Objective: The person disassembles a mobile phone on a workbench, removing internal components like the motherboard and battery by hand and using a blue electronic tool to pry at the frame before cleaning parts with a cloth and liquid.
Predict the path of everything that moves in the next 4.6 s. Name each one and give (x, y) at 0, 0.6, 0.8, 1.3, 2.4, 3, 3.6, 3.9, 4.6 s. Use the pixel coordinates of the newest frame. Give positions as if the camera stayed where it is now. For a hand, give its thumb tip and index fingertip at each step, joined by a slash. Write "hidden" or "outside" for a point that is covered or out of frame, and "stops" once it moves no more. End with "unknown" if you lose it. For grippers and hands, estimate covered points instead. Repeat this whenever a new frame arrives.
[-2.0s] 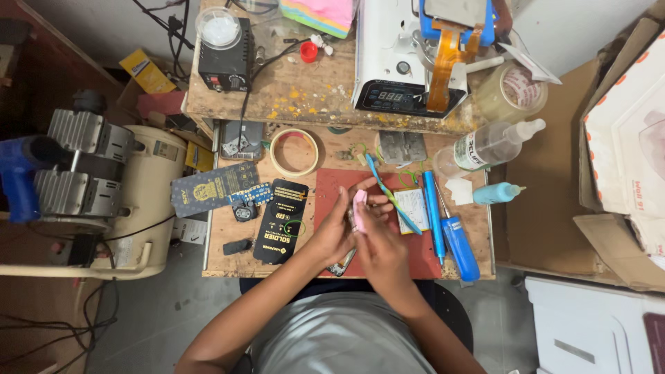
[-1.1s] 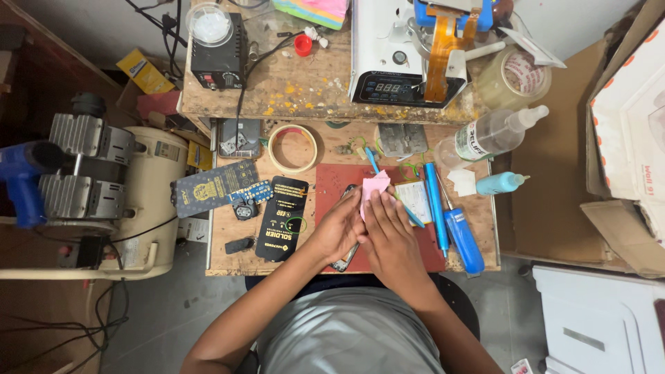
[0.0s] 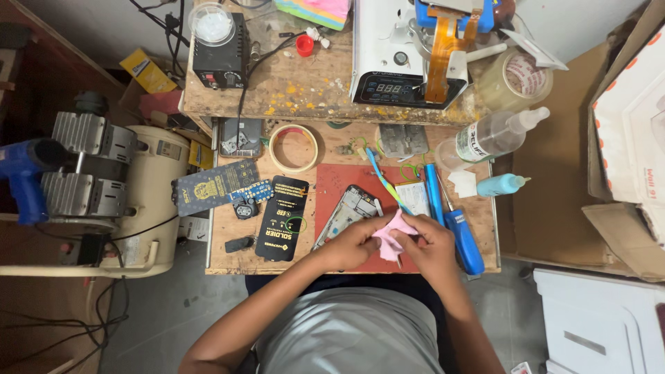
pink cloth: (393, 237) (396, 229) (398, 227) (394, 224) (416, 220) (381, 226) (375, 215) (382, 215) (376, 209)
phone motherboard: hidden (378, 216) (379, 217) hidden (388, 206) (371, 212) (368, 208) (366, 206) (362, 193)
left hand: (376, 245)/(396, 216) (377, 222)/(385, 214) (378, 222)/(386, 217) (384, 223)/(389, 232) (377, 213)/(369, 214) (373, 212)/(376, 214) (361, 204)/(365, 209) (366, 211)/(367, 209) (366, 206)/(357, 201)
right hand: (395, 233)/(403, 213) (409, 224)/(405, 211) (410, 224)/(429, 205) (388, 240)/(399, 217) (422, 211)/(429, 201) (386, 226)/(386, 206) (384, 220)/(379, 210) (379, 216)/(378, 210) outside

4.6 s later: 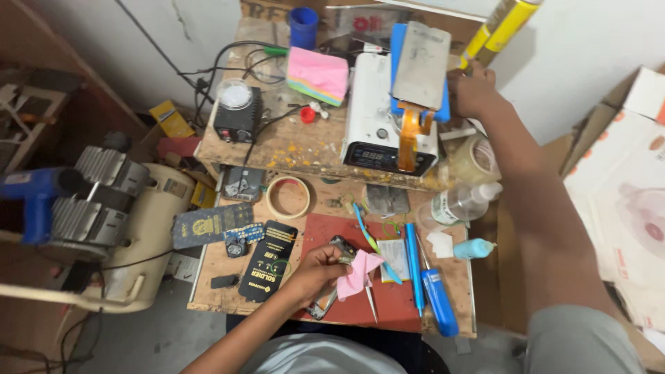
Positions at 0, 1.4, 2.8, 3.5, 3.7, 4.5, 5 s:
pink cloth: (359, 273) (351, 267) (350, 264) (353, 266) (350, 264) (343, 258) (347, 274)
phone motherboard: (346, 257) (336, 254) (336, 251) (339, 253) (336, 252) (328, 247) (340, 253)
left hand: (349, 269)/(341, 264) (341, 264)/(332, 259) (339, 261)/(335, 257) (343, 263)/(340, 257) (341, 261)/(336, 257) (333, 256)/(326, 250) (344, 266)/(352, 262)
right hand: (451, 99)/(447, 78) (433, 97)/(435, 83) (517, 103)/(537, 91) (549, 172)/(581, 165) (467, 275)/(469, 269) (410, 285)/(410, 274) (351, 269)/(354, 250)

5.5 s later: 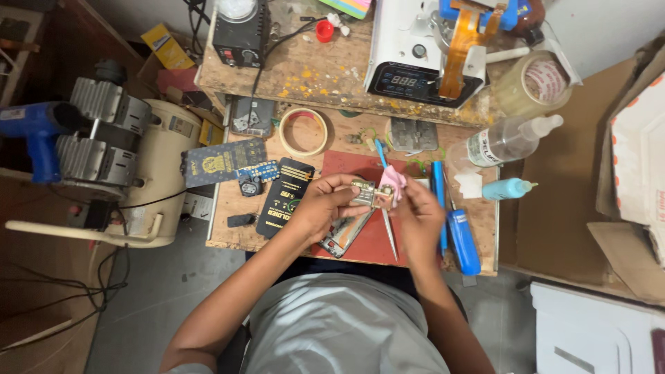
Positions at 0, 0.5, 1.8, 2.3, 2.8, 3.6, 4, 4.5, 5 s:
pink cloth: (393, 184) (374, 209) (375, 201) (413, 171) stops
phone motherboard: (370, 194) (367, 198) (367, 202) (358, 188) (347, 181) (342, 178) (360, 181) (359, 194) (351, 195)
left hand: (354, 191)/(362, 185) (357, 193)/(359, 185) (364, 203)/(363, 204) (346, 181)/(346, 179) (334, 178)/(334, 174) (333, 172)/(332, 169) (367, 210)/(367, 195) (342, 191)/(344, 184) (337, 190)/(334, 184)
right hand: (403, 196)/(404, 178) (380, 210)/(373, 201) (373, 211)/(376, 202) (407, 197)/(406, 188) (351, 257)/(349, 243) (383, 229)/(383, 210) (377, 193)/(366, 186) (372, 200)/(374, 185) (367, 194)/(367, 186)

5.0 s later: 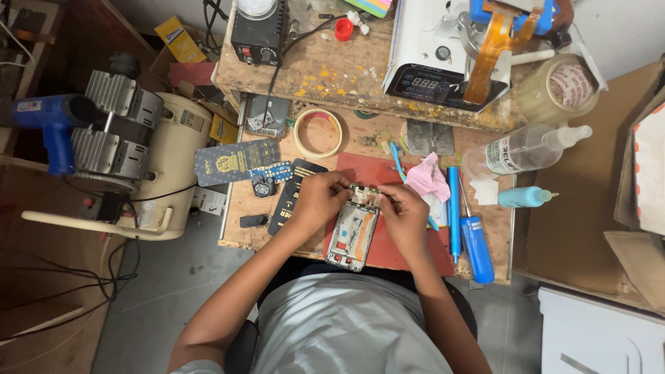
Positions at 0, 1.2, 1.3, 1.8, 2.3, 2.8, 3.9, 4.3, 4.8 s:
blue pen-shaped electric tool: (454, 212) (454, 212) (454, 212) (454, 212) (454, 212) (454, 212) (454, 203) (465, 208) (522, 187)
left hand: (349, 191)/(347, 185) (348, 200)/(349, 186) (348, 200)/(349, 187) (349, 199)/(348, 186) (349, 202)/(349, 188) (350, 200)/(350, 187) (407, 235)/(403, 232) (417, 248)/(420, 242) (420, 246)/(425, 237)
right hand: (381, 196)/(381, 187) (373, 213)/(376, 192) (372, 214)/(374, 192) (373, 213)/(374, 193) (374, 215)/(375, 196) (384, 209)/(379, 196) (444, 220)/(458, 214) (454, 217)/(458, 215) (499, 202)/(503, 198)

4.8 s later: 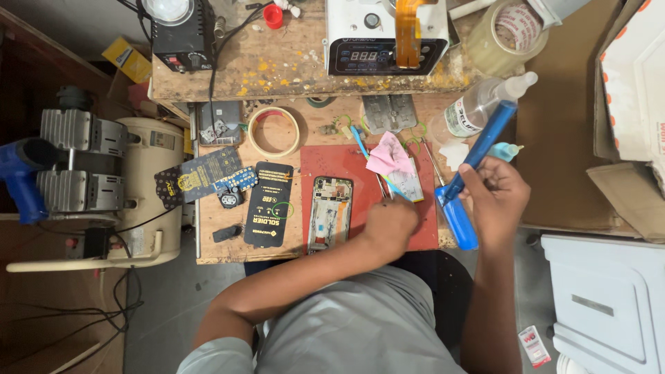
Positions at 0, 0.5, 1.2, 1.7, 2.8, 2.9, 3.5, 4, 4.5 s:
blue pen-shaped electric tool: (479, 150) (497, 164) (466, 212) (467, 224) (466, 219) stops
left hand: (399, 225)/(402, 215) (361, 203)/(362, 202) (353, 203)/(358, 185) (354, 208)/(358, 191) (358, 211)/(361, 189) (358, 212)/(360, 190) (357, 213)/(360, 194) (357, 213)/(360, 197) (359, 213)/(360, 200)
right hand: (465, 167)/(469, 162) (473, 176)/(475, 162) (446, 214)/(449, 203) (439, 225)/(445, 213) (441, 221)/(447, 207) stops

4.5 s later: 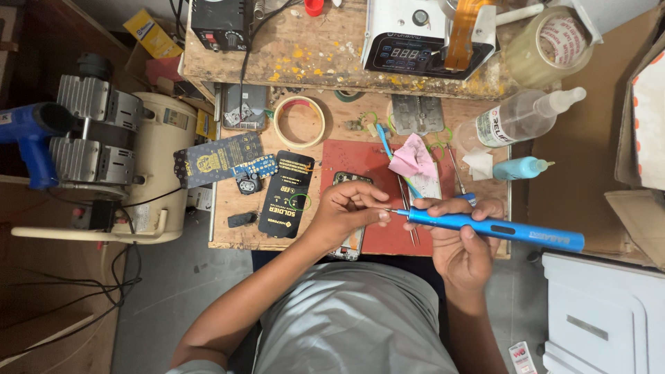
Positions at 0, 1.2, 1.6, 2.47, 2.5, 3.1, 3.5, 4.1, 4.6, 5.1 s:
blue pen-shaped electric tool: (494, 229) (446, 187) (440, 199) (434, 211) (434, 211) (434, 211) (428, 209) (411, 196) (405, 194) (404, 195)
left hand: (380, 213)/(382, 200) (352, 225)/(356, 201) stops
right hand: (468, 227)/(473, 214) (431, 191)/(441, 173) (423, 200)/(439, 185) (416, 212)/(432, 204) (416, 212)/(432, 204) (414, 212)/(431, 204) (407, 209)/(424, 200) (391, 200)/(401, 192) (383, 197)/(391, 190) (378, 198)/(388, 191)

